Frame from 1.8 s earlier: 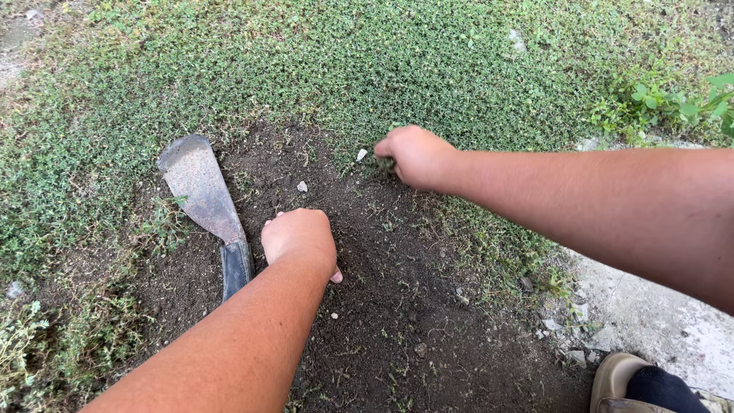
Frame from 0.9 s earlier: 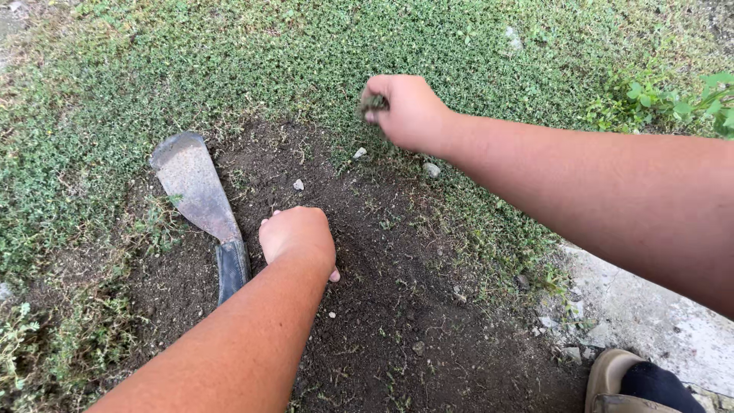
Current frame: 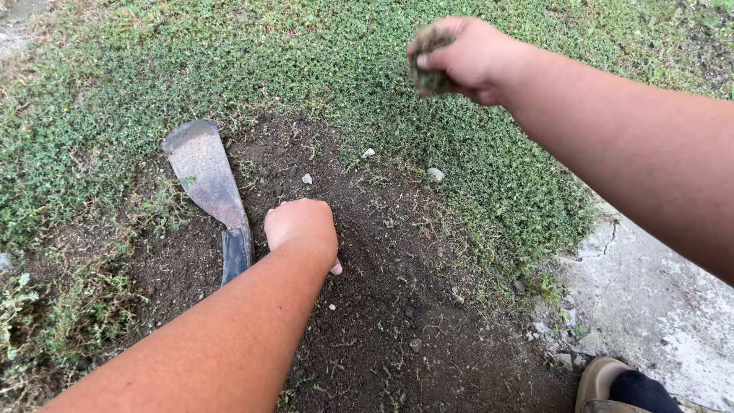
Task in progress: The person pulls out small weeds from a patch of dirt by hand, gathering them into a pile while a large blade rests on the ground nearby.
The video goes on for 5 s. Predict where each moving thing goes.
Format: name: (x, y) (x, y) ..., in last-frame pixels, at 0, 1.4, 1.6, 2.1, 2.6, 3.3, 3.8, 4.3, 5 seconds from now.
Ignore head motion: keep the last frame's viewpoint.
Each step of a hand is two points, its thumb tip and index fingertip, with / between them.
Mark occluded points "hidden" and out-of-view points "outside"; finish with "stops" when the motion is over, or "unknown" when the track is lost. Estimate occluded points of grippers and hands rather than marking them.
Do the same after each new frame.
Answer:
clump of green weeds: (430, 62) (441, 149) (454, 232) (453, 172) (473, 221) (478, 207) (487, 238) (442, 200) (433, 125)
right hand: (419, 64)/(408, 64) (452, 156)/(438, 150) (474, 262)/(438, 225) (459, 196)/(444, 186) (487, 224)/(466, 222) (488, 208)/(478, 202) (515, 248)/(488, 234) (479, 226)/(446, 186) (454, 135)/(438, 125)

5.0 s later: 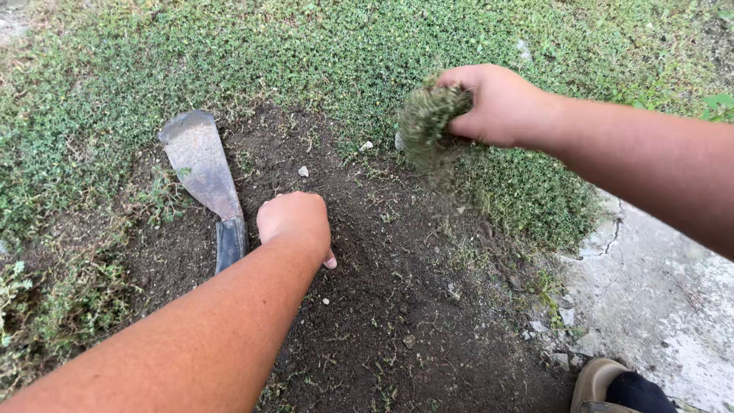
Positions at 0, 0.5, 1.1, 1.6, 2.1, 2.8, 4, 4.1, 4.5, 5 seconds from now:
clump of green weeds: (432, 117) (420, 215) (432, 172) (379, 203) (358, 147) (389, 206) (401, 311) stops
small clump of weeds: hidden hidden hidden hidden hidden hidden (354, 133) (350, 114) (344, 143) (382, 132)
left hand: (328, 267)/(306, 233) (331, 267)/(306, 232) (331, 266)/(308, 228) (331, 266)/(307, 229) (329, 266)/(308, 226) (328, 268)/(307, 227) (327, 264)/(309, 227) (327, 265)/(309, 225) (329, 264)/(309, 218) (328, 267)/(310, 229)
right hand: (454, 127)/(438, 117) (451, 257)/(416, 232) (443, 172)/(432, 156) (390, 221)/(369, 199) (369, 157)/(344, 136) (373, 189)/(354, 175) (364, 122)/(351, 124) (349, 105)/(344, 101) (350, 145)/(343, 143) (386, 141)/(378, 127)

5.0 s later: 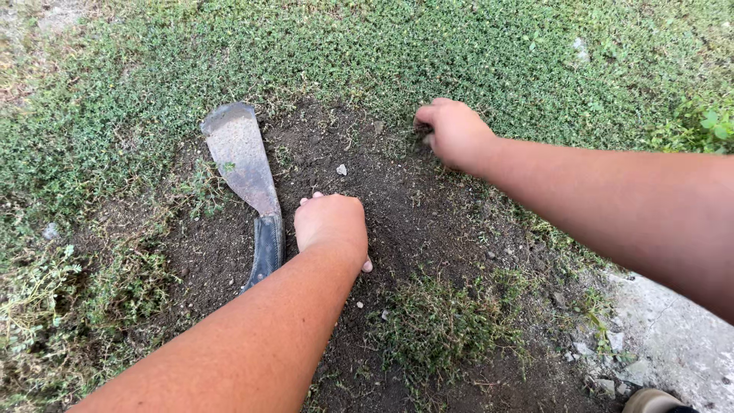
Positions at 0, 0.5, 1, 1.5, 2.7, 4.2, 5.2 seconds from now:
small clump of weeds: (422, 132) (450, 132) (433, 116) (465, 160) (467, 158) (468, 150) (379, 195)
right hand: (425, 141)/(418, 127) (445, 126)/(442, 120) (425, 113)/(424, 112) (457, 181)/(448, 156) (483, 194)/(468, 156) (479, 157)/(461, 152) (508, 232)/(476, 190)

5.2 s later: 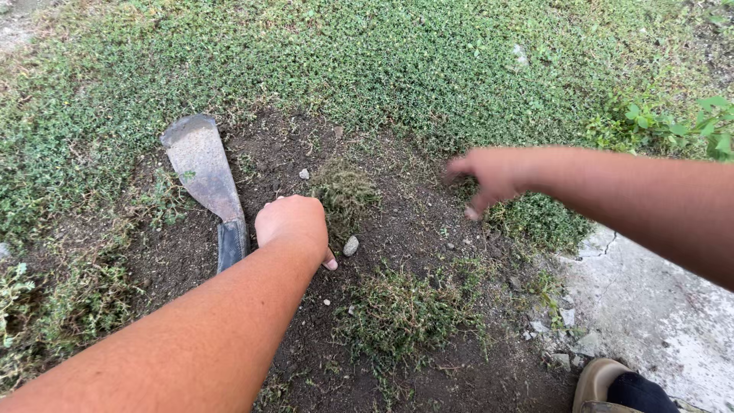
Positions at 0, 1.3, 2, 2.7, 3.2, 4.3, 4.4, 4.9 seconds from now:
large clump of weeds with roots: (487, 206) (438, 184) (468, 155) (484, 163) (475, 145) (504, 200) (508, 201) (494, 142)
right hand: (467, 221)/(436, 185) (446, 169)/(437, 168) (476, 160)/(464, 155) (508, 158)/(486, 154) (465, 139)/(478, 115) (532, 216)/(525, 190) (541, 204)/(533, 195) (539, 135)/(537, 126)

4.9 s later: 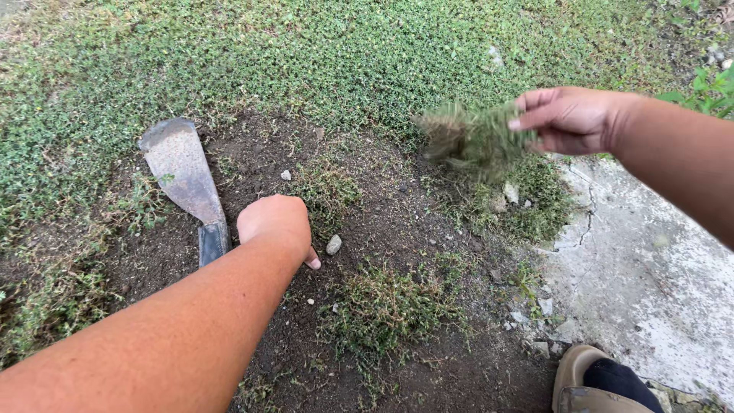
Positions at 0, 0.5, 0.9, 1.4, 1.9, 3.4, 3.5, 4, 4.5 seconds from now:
small clump of weeds: (326, 193) (326, 193) (326, 193) (326, 193) (326, 193) (336, 263) (341, 274) hidden hidden
large clump of weeds with roots: (476, 138) (499, 192) (482, 154) (435, 139) (416, 158) (385, 357) (390, 342) stops
left hand: (314, 269)/(286, 237) (315, 268)/(288, 237) (316, 268)/(288, 238) (317, 264)/(288, 235) (321, 264)/(292, 235) (327, 243)/(331, 237) (323, 256)/(328, 245) (366, 255)/(353, 232) (326, 258)/(297, 201)
right hand: (518, 130)/(516, 121) (528, 219)/(520, 200) (490, 160)/(498, 121) (443, 131)/(427, 115) (399, 165)/(415, 127) (353, 324)/(362, 320) (373, 232)/(377, 230) (436, 166)/(432, 165) (425, 176)/(423, 175)

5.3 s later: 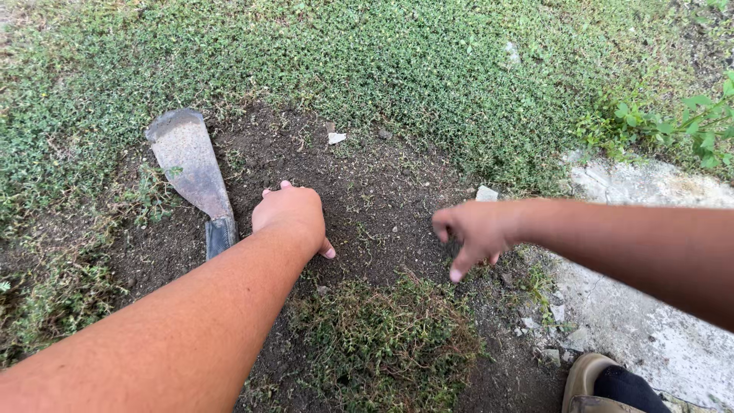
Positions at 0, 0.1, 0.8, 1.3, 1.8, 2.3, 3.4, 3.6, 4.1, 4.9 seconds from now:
small weed tuft: hidden hidden hidden hidden hidden hidden (434, 180) (421, 139) (401, 112) (355, 156)
right hand: (458, 273)/(455, 243) (452, 283)/(455, 259) (538, 278)/(548, 272) (521, 297)/(545, 285) (538, 271)/(557, 263) (539, 273)/(549, 272) (448, 182)/(439, 179) (437, 145)/(429, 145) (405, 114)/(401, 113) (412, 186)/(405, 169)

